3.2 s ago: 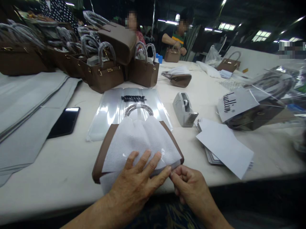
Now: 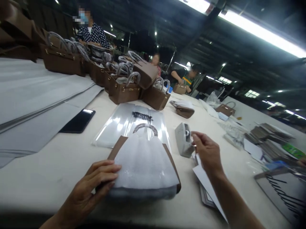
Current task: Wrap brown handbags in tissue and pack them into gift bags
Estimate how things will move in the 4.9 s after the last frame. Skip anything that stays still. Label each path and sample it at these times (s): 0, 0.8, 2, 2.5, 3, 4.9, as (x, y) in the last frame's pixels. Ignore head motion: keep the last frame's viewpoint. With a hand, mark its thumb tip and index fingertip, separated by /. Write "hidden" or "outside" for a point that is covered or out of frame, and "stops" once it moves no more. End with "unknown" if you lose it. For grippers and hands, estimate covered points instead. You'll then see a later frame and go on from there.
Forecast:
brown handbag wrapped in white tissue: (142, 167) (141, 169) (151, 160) (151, 163) (149, 165) (126, 179)
piece of clear tape: hidden (193, 152) (121, 185) (125, 187) hidden hidden
left hand: (109, 182)/(116, 179) (109, 180)/(115, 177) (112, 189)/(128, 177) (126, 188)/(128, 178) (126, 197)/(130, 176) (82, 146)/(97, 143)
right hand: (190, 141)/(188, 138) (191, 152)/(192, 155) (124, 185)/(124, 190) (129, 196)/(141, 181) unknown

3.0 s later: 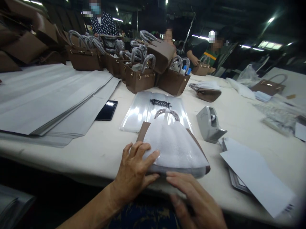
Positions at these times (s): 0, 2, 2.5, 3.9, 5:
brown handbag wrapped in white tissue: (171, 148) (152, 157) (154, 143) stops
left hand: (157, 170)/(159, 154) (115, 128)/(125, 126) (138, 114)/(141, 122) (146, 116)/(149, 116) (140, 126)/(144, 118)

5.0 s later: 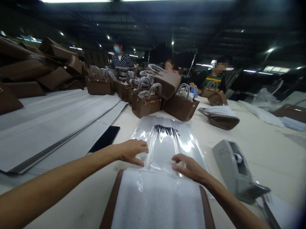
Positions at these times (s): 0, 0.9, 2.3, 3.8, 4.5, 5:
tan cardboard insert: hidden hidden hidden hidden (198, 154) (184, 143)
left hand: (141, 166)/(147, 155) (139, 157)/(135, 158) unknown
right hand: (174, 167)/(173, 163) (179, 162)/(185, 167) outside unknown

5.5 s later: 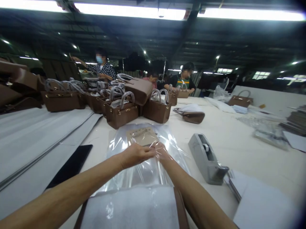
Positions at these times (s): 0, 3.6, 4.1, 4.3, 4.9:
tan cardboard insert: (142, 138) (136, 142) stops
white card sheet: (268, 207) hidden outside outside (149, 211)
left hand: (149, 154)/(152, 155) (74, 226)/(82, 211) outside/(70, 222) outside/(115, 202) (112, 164)/(117, 159)

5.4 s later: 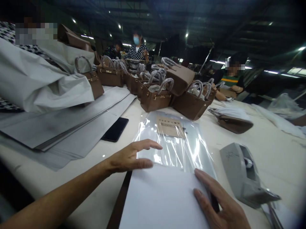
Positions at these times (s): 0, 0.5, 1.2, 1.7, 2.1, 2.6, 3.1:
white card sheet: (165, 200) (168, 192) stops
left hand: (155, 161)/(162, 149) (159, 147)/(161, 142) (167, 140)/(166, 142) (155, 156)/(151, 153) (158, 142)/(157, 145) (140, 130)/(139, 128) (152, 136)/(152, 141)
right hand: (198, 193)/(197, 172) (175, 167)/(173, 160) (177, 143)/(178, 147) (178, 154)/(187, 159) (176, 152)/(182, 159) (211, 169)/(211, 168) (214, 164)/(215, 166)

